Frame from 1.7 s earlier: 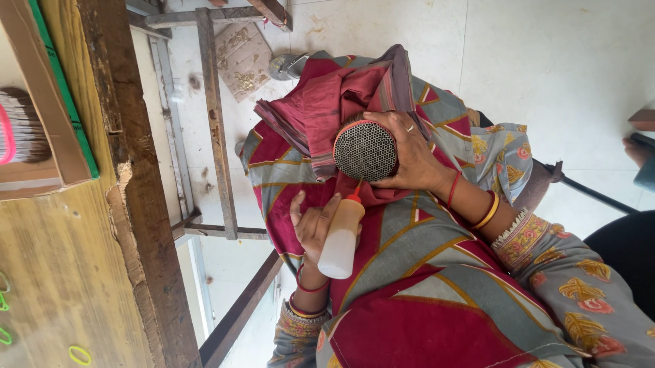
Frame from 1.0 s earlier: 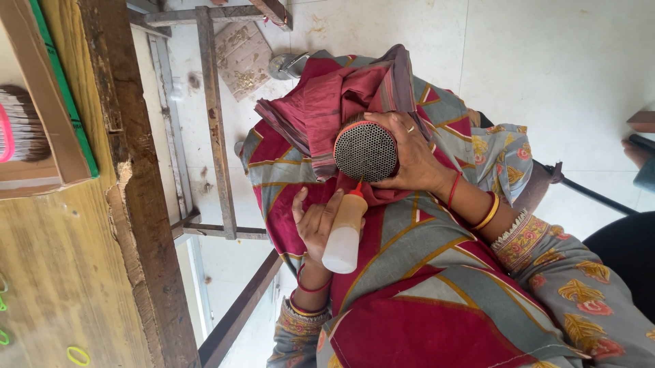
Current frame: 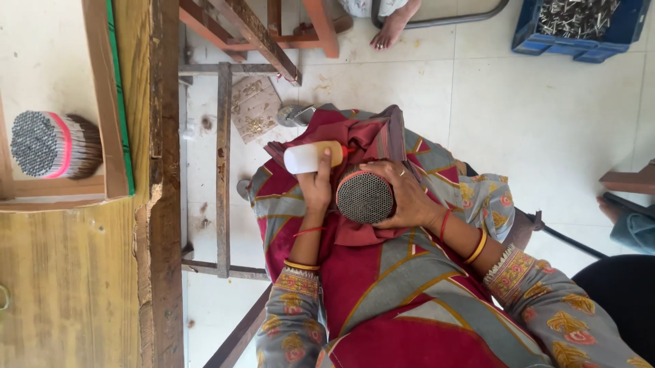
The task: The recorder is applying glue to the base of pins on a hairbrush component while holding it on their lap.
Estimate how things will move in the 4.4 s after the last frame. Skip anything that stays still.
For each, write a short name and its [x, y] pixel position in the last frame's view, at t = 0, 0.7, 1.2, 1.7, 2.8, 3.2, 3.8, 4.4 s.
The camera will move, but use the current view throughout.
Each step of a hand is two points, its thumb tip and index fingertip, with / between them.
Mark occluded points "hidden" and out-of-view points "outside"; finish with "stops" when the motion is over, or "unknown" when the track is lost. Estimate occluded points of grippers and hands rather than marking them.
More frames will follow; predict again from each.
squeeze glue bottle with red nozzle: [315, 156] [274, 183] [303, 162] [308, 156] [300, 224] [333, 233] [335, 238] [340, 237]
left hand: [325, 154]/[324, 151] [275, 177]/[289, 166] [304, 154]/[316, 150] [311, 148]/[324, 149] [309, 212]/[306, 197] [350, 215]/[333, 202] [353, 219]/[334, 202] [357, 218]/[337, 202]
right hand: [368, 222]/[385, 164] [363, 216]/[373, 154] [381, 150]/[378, 126] [363, 146]/[358, 142] [368, 227]/[364, 166] [370, 228]/[368, 171] stops

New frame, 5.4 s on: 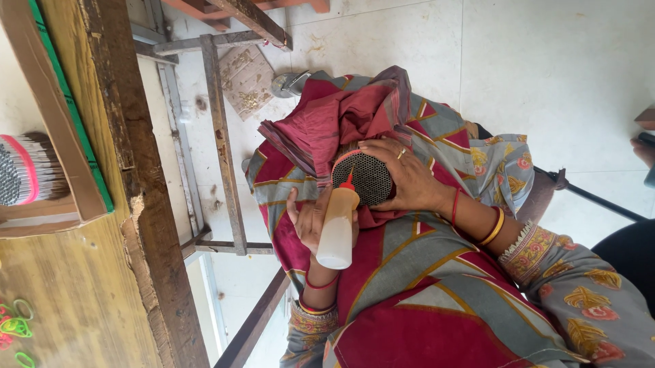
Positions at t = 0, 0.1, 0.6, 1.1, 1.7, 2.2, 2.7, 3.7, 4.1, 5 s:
squeeze glue bottle with red nozzle: [339, 226] [339, 226] [339, 227] [339, 228] [338, 232] [337, 236] [337, 238] [338, 238] [338, 240] [339, 244]
left hand: [353, 203]/[332, 189] [353, 204]/[332, 188] [354, 206]/[331, 188] [354, 205]/[331, 191] [355, 210]/[330, 194] [354, 213]/[328, 195] [354, 215]/[329, 196] [353, 218]/[330, 199] [354, 220]/[330, 199] [355, 223]/[331, 203]

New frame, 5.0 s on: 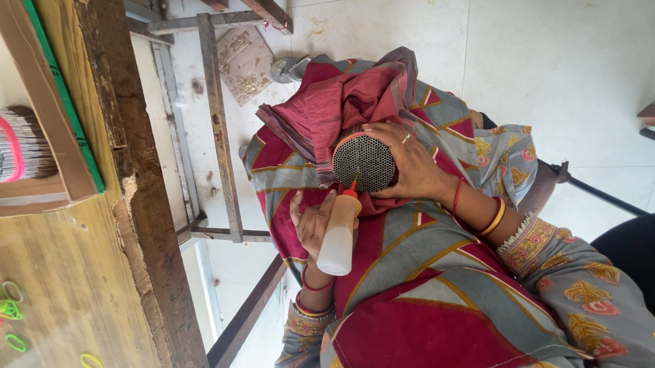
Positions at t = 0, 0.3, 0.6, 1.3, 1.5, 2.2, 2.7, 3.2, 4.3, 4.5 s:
squeeze glue bottle with red nozzle: [340, 233] [340, 235] [339, 238] [340, 240] [338, 240] [339, 243] [339, 245] [339, 247] [331, 212] [334, 209]
left hand: [357, 212]/[332, 191] [358, 215]/[333, 194] [358, 218]/[333, 196] [357, 222]/[333, 199] [356, 222]/[332, 200] [357, 226]/[332, 202] [358, 229]/[332, 204] [356, 230]/[332, 205] [349, 192]/[328, 177] [351, 187]/[326, 174]

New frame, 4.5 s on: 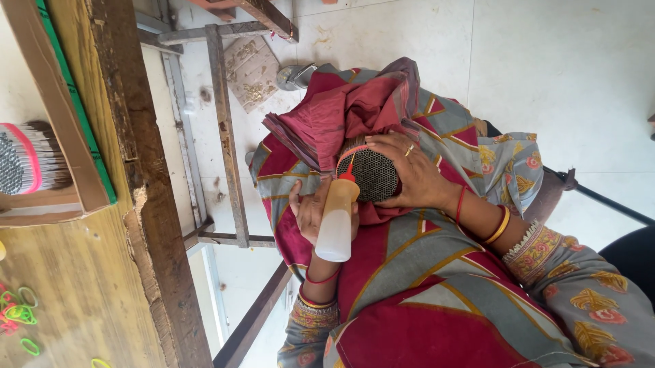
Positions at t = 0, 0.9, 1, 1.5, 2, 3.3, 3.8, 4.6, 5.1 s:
squeeze glue bottle with red nozzle: [338, 218] [342, 222] [343, 219] [343, 223] [343, 224] [343, 230] [342, 231] [341, 235] [342, 236]
left hand: [354, 196]/[329, 183] [360, 200]/[333, 180] [359, 198]/[333, 180] [359, 201]/[333, 182] [360, 202]/[333, 183] [360, 209]/[334, 190] [360, 210]/[334, 191] stops

